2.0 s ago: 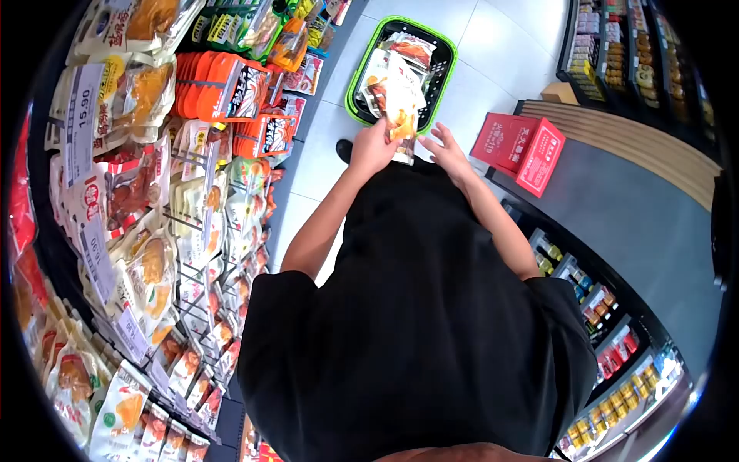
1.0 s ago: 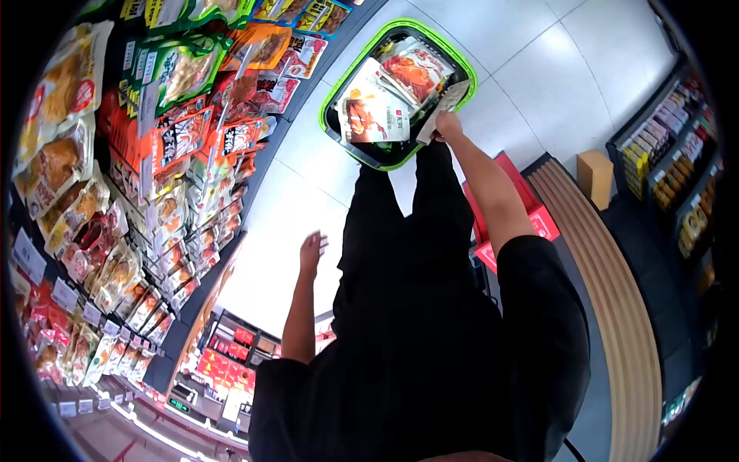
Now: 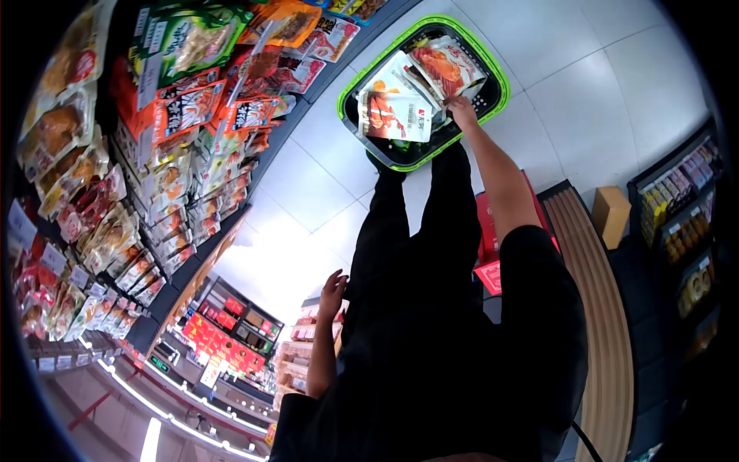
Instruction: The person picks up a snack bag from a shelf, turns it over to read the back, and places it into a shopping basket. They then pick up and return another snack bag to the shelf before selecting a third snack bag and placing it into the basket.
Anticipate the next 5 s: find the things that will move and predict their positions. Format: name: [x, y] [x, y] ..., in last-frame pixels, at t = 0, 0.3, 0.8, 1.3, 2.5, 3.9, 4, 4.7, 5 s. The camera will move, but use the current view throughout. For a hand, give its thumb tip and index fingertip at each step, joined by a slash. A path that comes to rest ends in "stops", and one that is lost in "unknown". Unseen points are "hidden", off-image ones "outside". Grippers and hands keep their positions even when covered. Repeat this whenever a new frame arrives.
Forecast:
left hand: [345, 279]/[342, 270] [330, 270]/[330, 261] [314, 271]/[319, 264] [319, 285]/[322, 280] [277, 281]/[281, 277] [231, 260]/[235, 257] [233, 259]/[237, 256] [245, 263]/[249, 259] [244, 260]/[248, 256]
right hand: [448, 107]/[451, 103] [458, 149]/[458, 151] [420, 216]/[421, 213] [363, 231]/[363, 224] [292, 209]/[303, 203] [243, 221]/[252, 217] [242, 226]/[253, 219] stops

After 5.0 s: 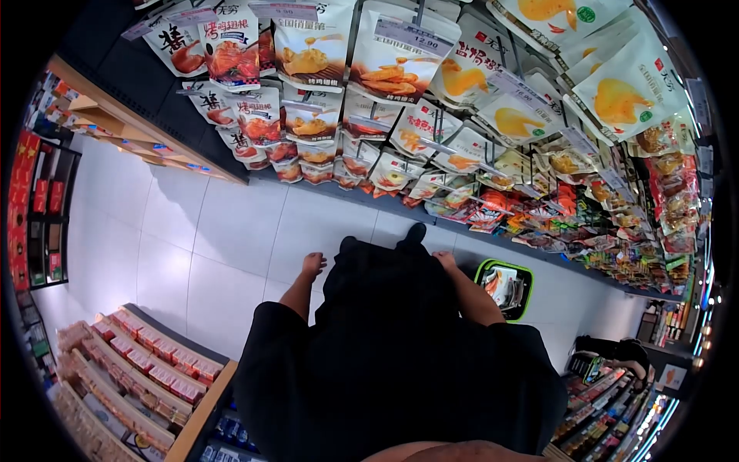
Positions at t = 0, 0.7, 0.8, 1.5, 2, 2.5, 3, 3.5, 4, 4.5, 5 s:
left hand: [321, 253]/[323, 253] [321, 253]/[322, 254] [319, 253]/[320, 254] [323, 255]/[324, 256] [324, 250]/[325, 251] [325, 250]/[326, 250] [324, 250]/[325, 252] [323, 249]/[324, 250] [321, 246]/[322, 246] [303, 201]/[307, 201] [297, 80]/[276, 69]
right hand: [431, 252]/[432, 256] [420, 266]/[421, 271] [419, 266]/[420, 271] [423, 258]/[425, 261] [425, 256]/[426, 259] [426, 256]/[426, 260] [424, 252]/[425, 256] stops

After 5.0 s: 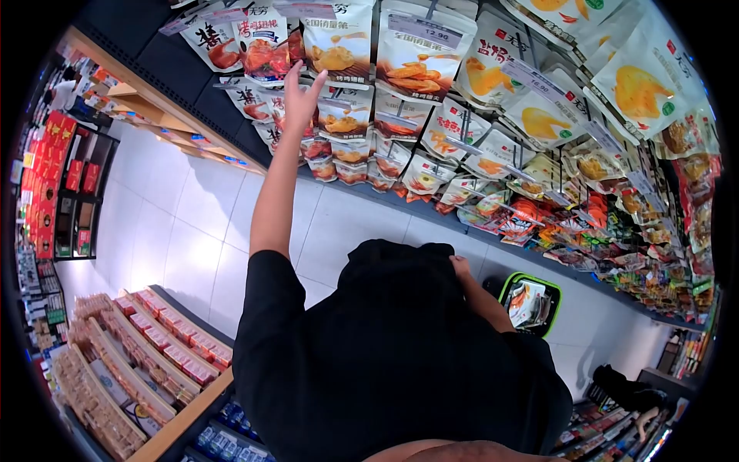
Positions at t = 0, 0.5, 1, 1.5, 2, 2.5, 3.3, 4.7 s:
white and brown roasted chicken drumette pouch: [337, 44] [342, 41] [334, 49] [304, 71] [332, 128] [392, 164] [420, 178] [434, 168]
left hand: [323, 75]/[304, 65] [334, 57]/[310, 49] [322, 67]/[318, 60] [289, 87]/[287, 78] [321, 150]/[317, 142] [381, 183]/[378, 176] [408, 194]/[403, 187] [417, 214]/[414, 197]
right hand: [448, 256]/[449, 259] [451, 260]/[451, 265] [451, 258]/[451, 262] [452, 258]/[451, 263] [450, 228]/[446, 235] [431, 189]/[420, 184] [431, 200]/[432, 193] [443, 205]/[443, 194]

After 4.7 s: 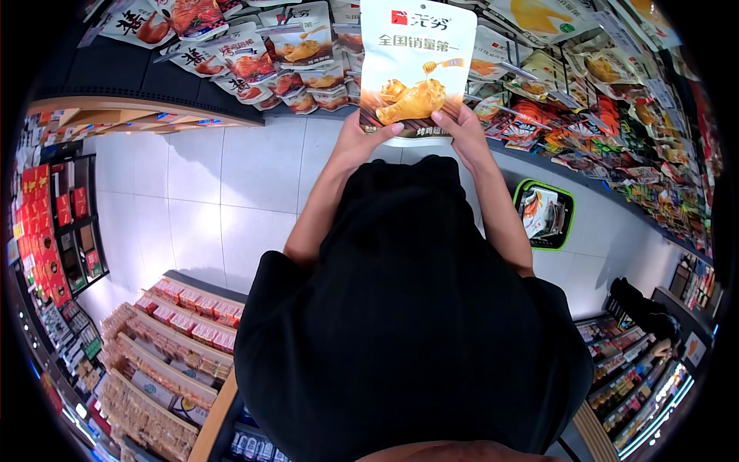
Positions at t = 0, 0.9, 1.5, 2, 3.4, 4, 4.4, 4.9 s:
right hand: [433, 113]/[431, 100] [420, 120]/[424, 100] [419, 116]/[423, 100] [419, 113]/[422, 99] stops

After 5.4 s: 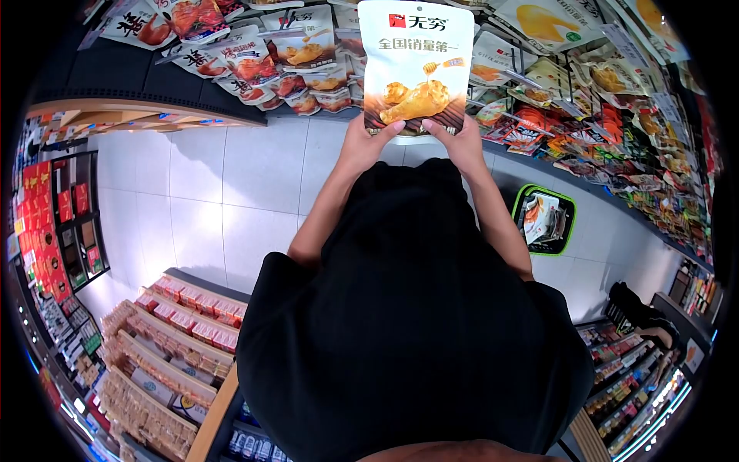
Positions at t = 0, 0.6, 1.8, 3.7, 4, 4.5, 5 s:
white and brown roasted chicken drumette pouch: [416, 73] [380, 79] [376, 91] [379, 100] stops
left hand: [401, 124]/[398, 111] [380, 113]/[388, 87] unknown
right hand: [426, 124]/[429, 108] [411, 149]/[407, 128] [405, 136]/[424, 94] [400, 147]/[428, 90] [400, 147]/[427, 89] [398, 145]/[425, 88] [413, 125]/[439, 85]

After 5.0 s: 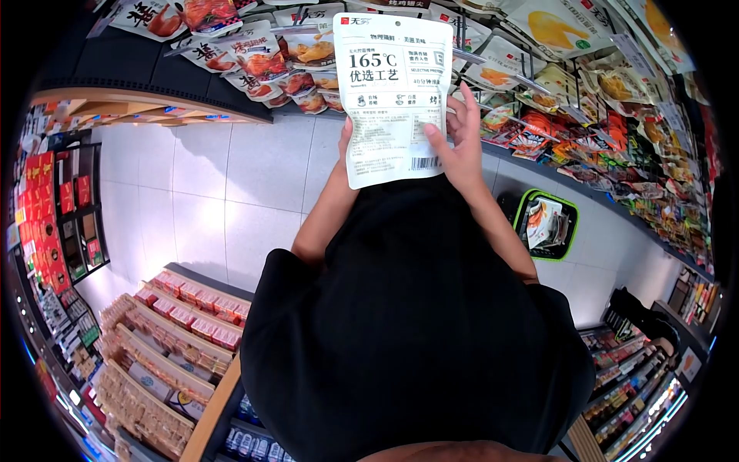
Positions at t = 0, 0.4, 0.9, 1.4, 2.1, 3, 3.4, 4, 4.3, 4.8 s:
white and brown roasted chicken drumette pouch: [394, 99] [414, 107] [419, 104] [428, 102] [423, 102] [454, 102] [468, 115] [516, 161] [542, 194] [552, 232]
right hand: [426, 127]/[452, 88] [440, 119]/[434, 105] [441, 117]/[437, 103] [440, 115]/[439, 102] [441, 112]/[441, 99] [438, 129]/[443, 104] [486, 122]/[471, 111] [516, 189]/[507, 179] [537, 216]/[530, 208] [550, 236]/[547, 234]

